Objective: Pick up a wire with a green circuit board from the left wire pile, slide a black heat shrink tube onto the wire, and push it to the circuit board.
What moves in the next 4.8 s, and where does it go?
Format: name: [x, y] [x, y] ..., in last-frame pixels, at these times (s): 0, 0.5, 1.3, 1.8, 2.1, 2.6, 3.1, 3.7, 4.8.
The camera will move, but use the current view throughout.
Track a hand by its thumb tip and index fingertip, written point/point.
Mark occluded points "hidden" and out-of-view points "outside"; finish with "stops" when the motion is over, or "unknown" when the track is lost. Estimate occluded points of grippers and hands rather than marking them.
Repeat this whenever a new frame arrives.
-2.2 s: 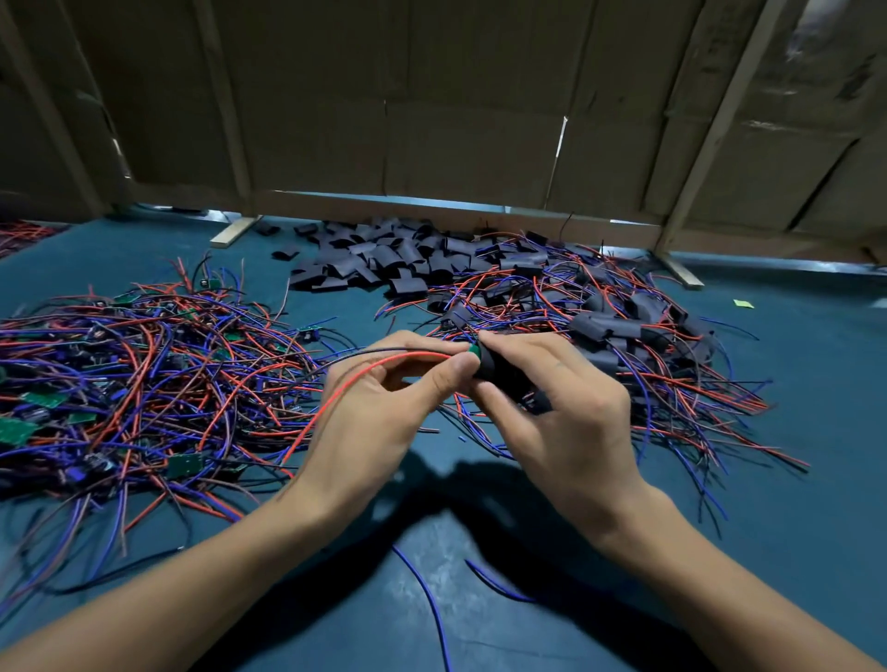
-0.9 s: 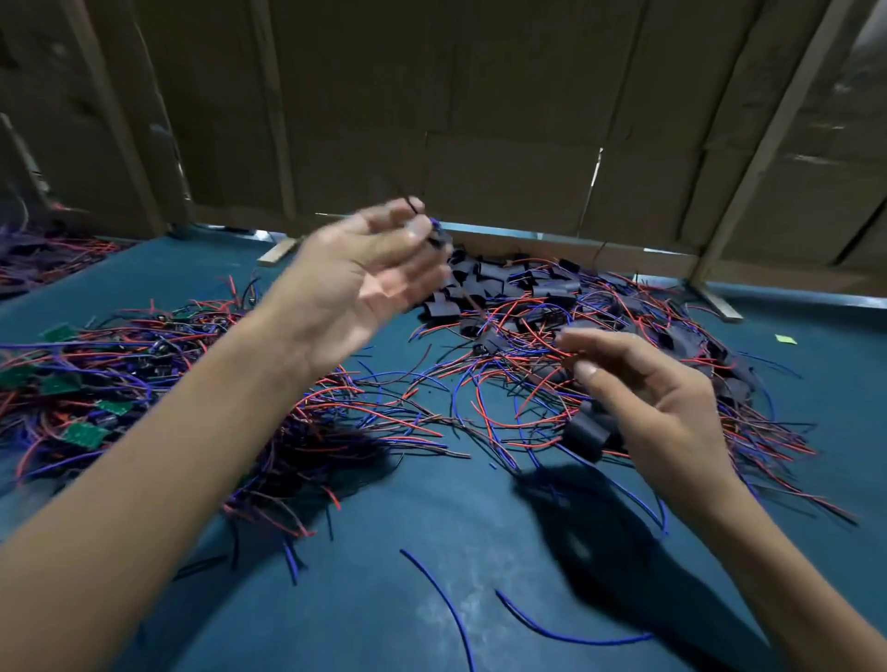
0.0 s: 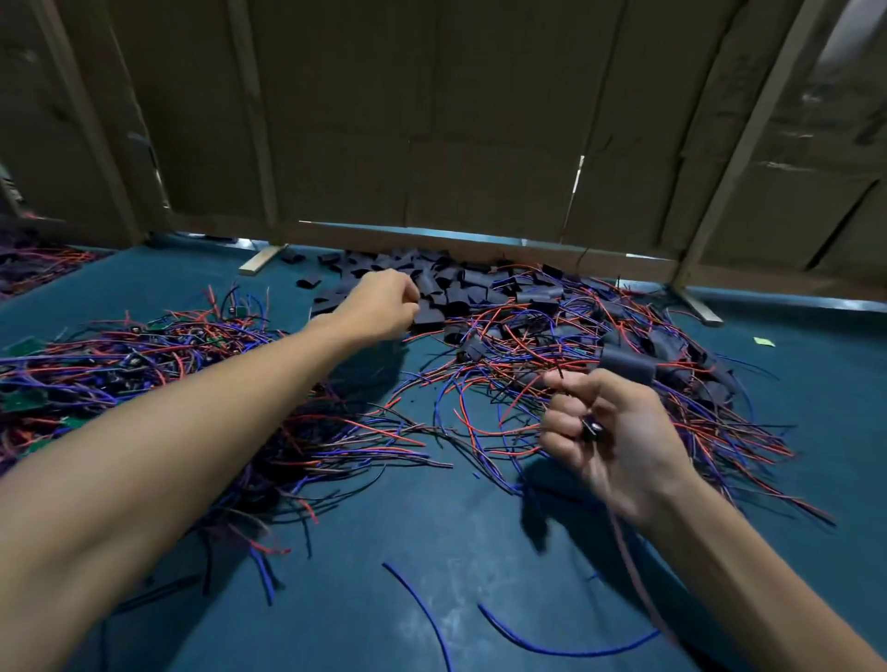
green circuit board with wires: [590, 430] [593, 429] hidden hidden hidden hidden [536, 388] [503, 404] [498, 415]
black heat shrink tube: hidden hidden [461, 384] [446, 366] [453, 371] [460, 379] [426, 359] [459, 411] [476, 412]
left hand: [412, 304]/[415, 305] [429, 318]/[415, 321] [439, 384]/[457, 379] [425, 364]/[446, 366] [432, 369]/[455, 365] [444, 383]/[467, 372] [409, 362]/[425, 348] [451, 440]/[474, 368] [444, 419]/[481, 381]
right hand: [560, 380]/[544, 380] [561, 358]/[537, 375] [566, 355]/[552, 375] [580, 354]/[564, 369] [557, 364]/[545, 372] [526, 384]/[521, 390] [537, 391]/[526, 382] [517, 406]/[510, 399] [506, 436]/[508, 430]

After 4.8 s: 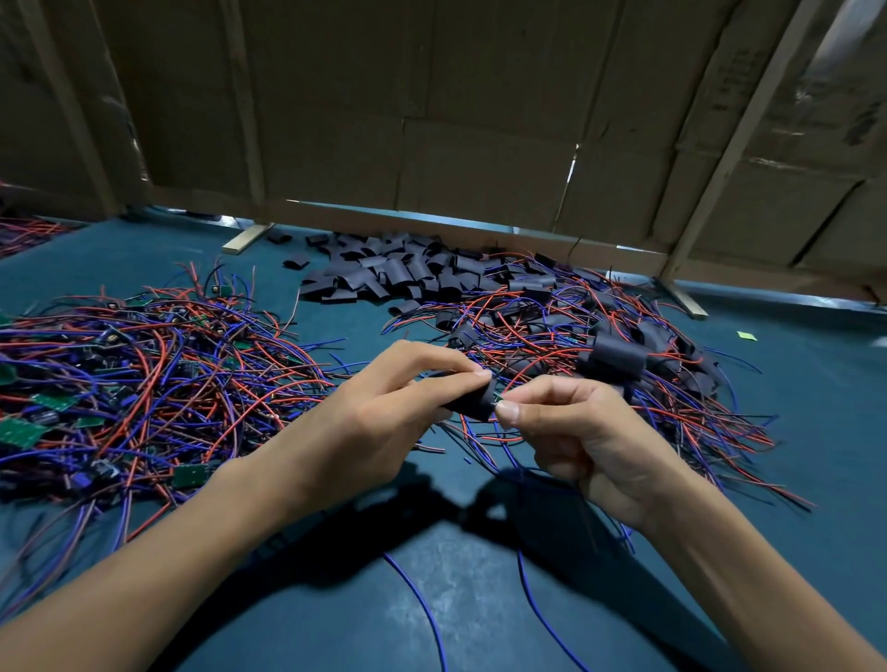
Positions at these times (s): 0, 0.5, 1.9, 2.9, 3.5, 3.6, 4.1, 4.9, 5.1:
green circuit board with wires: hidden hidden hidden [420, 332] [548, 337] [554, 369] [574, 361] [581, 423] [567, 437]
black heat shrink tube: hidden hidden hidden hidden hidden hidden hidden [414, 268] [425, 327]
left hand: [438, 403]/[478, 365] [447, 396]/[478, 361] [405, 308]/[413, 301] [472, 75]/[455, 88] [508, 54]/[507, 84] [514, 143]/[510, 162] [375, 291]/[353, 310] [415, 294]/[412, 263] [435, 352]/[440, 315]
right hand: [503, 421]/[505, 414] [502, 401]/[508, 398] [520, 383]/[513, 367] [532, 357]/[541, 408] [514, 409]/[489, 331] [515, 410]/[471, 360] [586, 331]/[517, 342] [613, 307]/[504, 350] [562, 339]/[519, 374]

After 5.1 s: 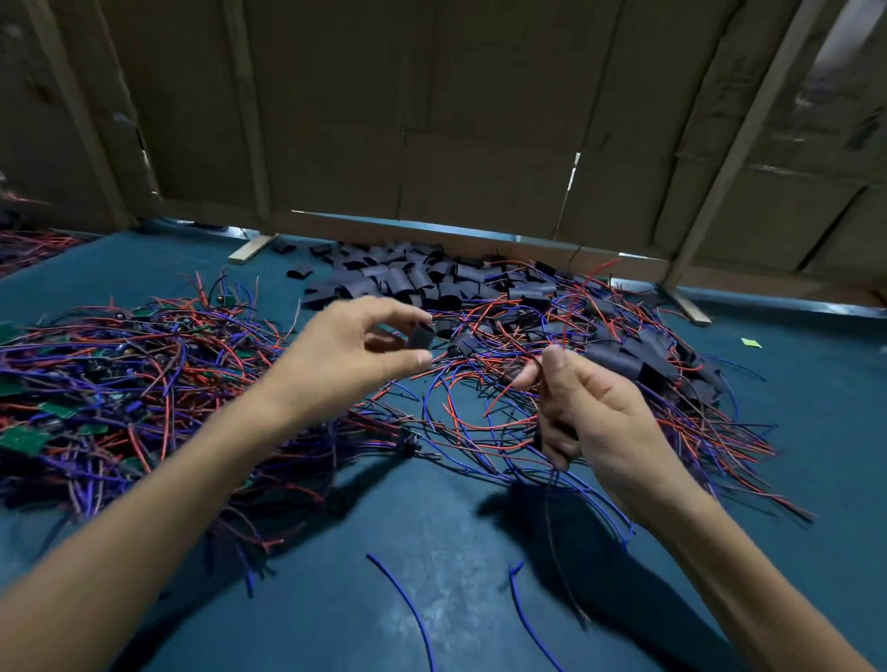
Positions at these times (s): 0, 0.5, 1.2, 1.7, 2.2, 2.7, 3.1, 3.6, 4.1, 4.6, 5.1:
green circuit board with wires: [557, 446] [546, 444] hidden hidden hidden [536, 389] [490, 382] [483, 392] [493, 401] [484, 402] hidden
black heat shrink tube: [420, 337] [444, 357] [444, 379] [446, 378] [444, 396] [412, 358] [445, 384] [452, 393] [458, 402] [465, 404] [638, 350]
left hand: [429, 362]/[434, 325] [449, 383]/[447, 321] [448, 397]/[459, 346] [449, 401]/[454, 340] [449, 403]/[461, 370] [410, 377]/[417, 329] [445, 404]/[451, 350] [453, 405]/[454, 329] [456, 414]/[462, 342] [471, 419]/[469, 345] [356, 304]/[356, 280]
right hand: [552, 349]/[511, 383] [532, 373]/[508, 396] [529, 377]/[525, 388] [557, 357]/[555, 373] [508, 402]/[509, 403] [561, 381]/[549, 377] [536, 385]/[509, 369] [501, 401]/[501, 393] [514, 410]/[526, 408] [478, 401]/[491, 403] [641, 359]/[649, 341]

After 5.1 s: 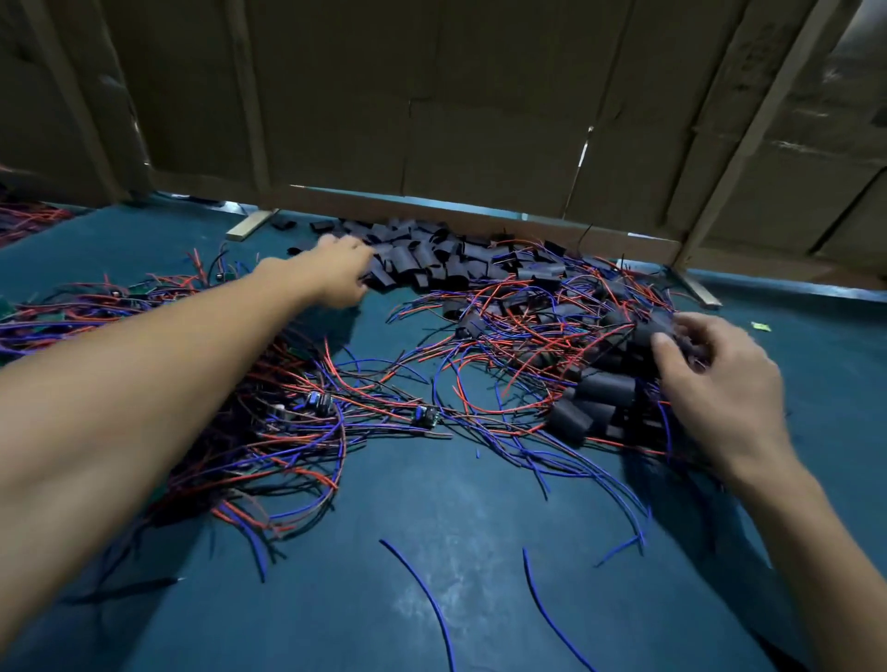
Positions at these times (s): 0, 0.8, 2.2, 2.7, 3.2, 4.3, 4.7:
green circuit board with wires: [423, 416] [423, 416] [385, 272] [333, 254] [339, 269] [323, 297] [325, 295]
black heat shrink tube: hidden [412, 285] [582, 330] [466, 413] [468, 419] [462, 421] [471, 405]
left hand: [361, 283]/[360, 258] [437, 254]/[420, 225] [374, 272]/[381, 306] [336, 260]/[354, 291] [335, 268]/[353, 315] [317, 299]/[342, 331] [317, 297]/[348, 333]
right hand: [658, 342]/[666, 324] [594, 342]/[594, 317] [568, 348]/[577, 332] [466, 443]/[464, 396] [468, 450]/[464, 397] [462, 449]/[462, 392] [464, 434]/[473, 385]

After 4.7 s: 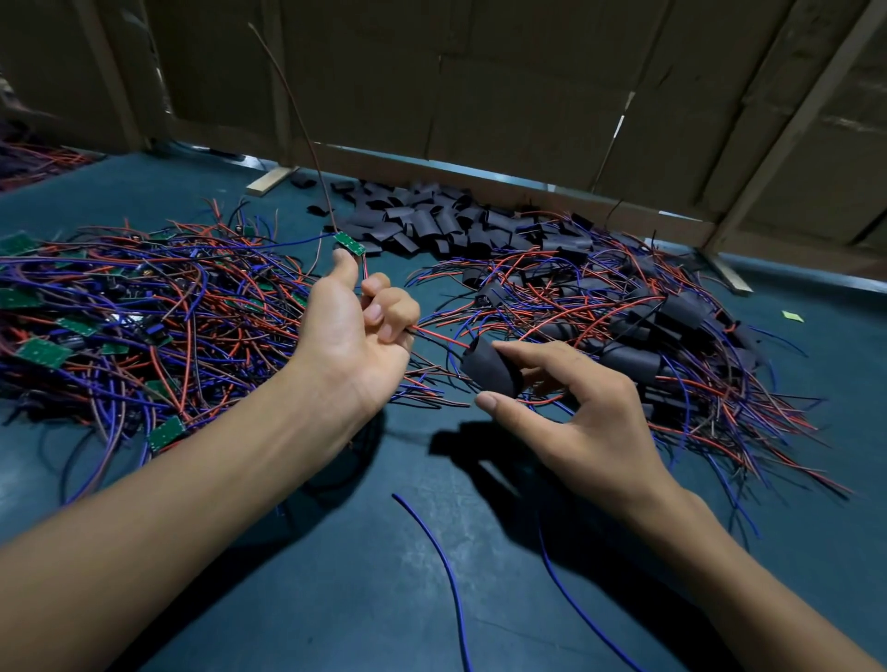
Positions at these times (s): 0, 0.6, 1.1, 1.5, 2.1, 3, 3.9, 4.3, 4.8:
green circuit board with wires: [349, 244] [457, 257] [506, 302] [512, 309] [509, 321] hidden hidden hidden hidden
black heat shrink tube: [492, 367] [497, 358] [528, 335] [532, 336] [533, 335] [653, 305] hidden hidden hidden
green circuit board with wires: hidden hidden hidden hidden hidden [342, 362] [558, 344] [620, 375] [596, 397]
left hand: [340, 248]/[371, 285] [446, 259]/[460, 276] [498, 293]/[521, 301] [509, 294]/[509, 302] [501, 307]/[515, 327] [341, 368]/[363, 344] [546, 341]/[539, 353] [441, 245]/[437, 253] [366, 258]/[349, 253]
right hand: [484, 396]/[495, 347] [492, 386]/[508, 339] [520, 364]/[541, 319] [532, 362]/[539, 321] [534, 359]/[554, 314] [652, 320]/[672, 292] [563, 335]/[533, 312] [602, 319]/[593, 300] [566, 328]/[518, 334]

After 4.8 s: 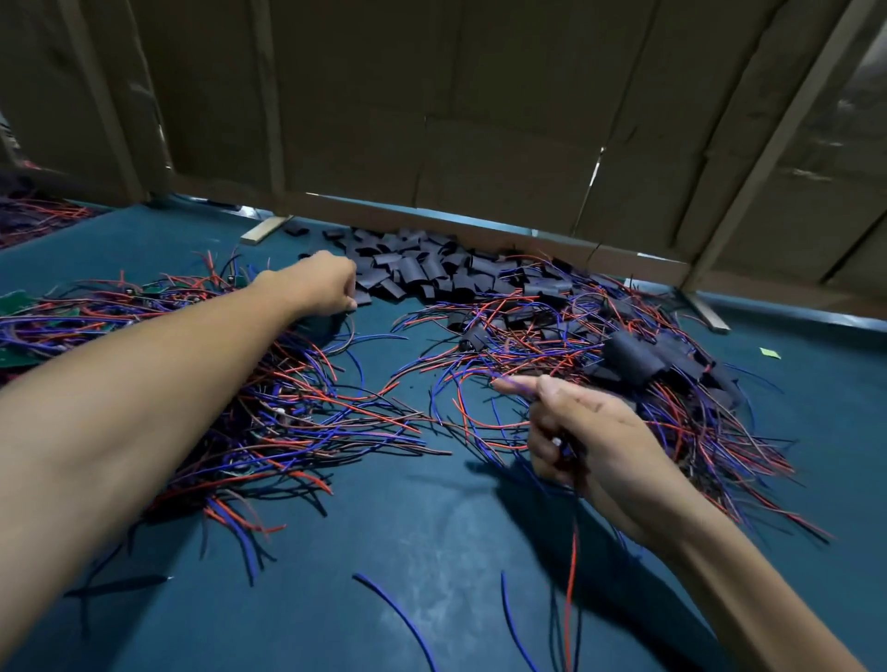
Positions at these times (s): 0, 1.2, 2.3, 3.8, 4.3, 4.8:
green circuit board with wires: [570, 448] [591, 438] [557, 407] [515, 393] [508, 395] hidden
black heat shrink tube: hidden [484, 389] [419, 366] [476, 395] [484, 398] [641, 350]
left hand: [354, 305]/[337, 300] [477, 417]/[468, 315] [418, 367]/[430, 338] [465, 414]/[486, 357] [464, 407]/[487, 365] [388, 412]/[398, 399]
right hand: [539, 380]/[495, 385] [586, 356]/[568, 371] [532, 402]/[535, 400] [530, 414]/[523, 391] [510, 406]/[508, 394] [661, 356]/[663, 342]

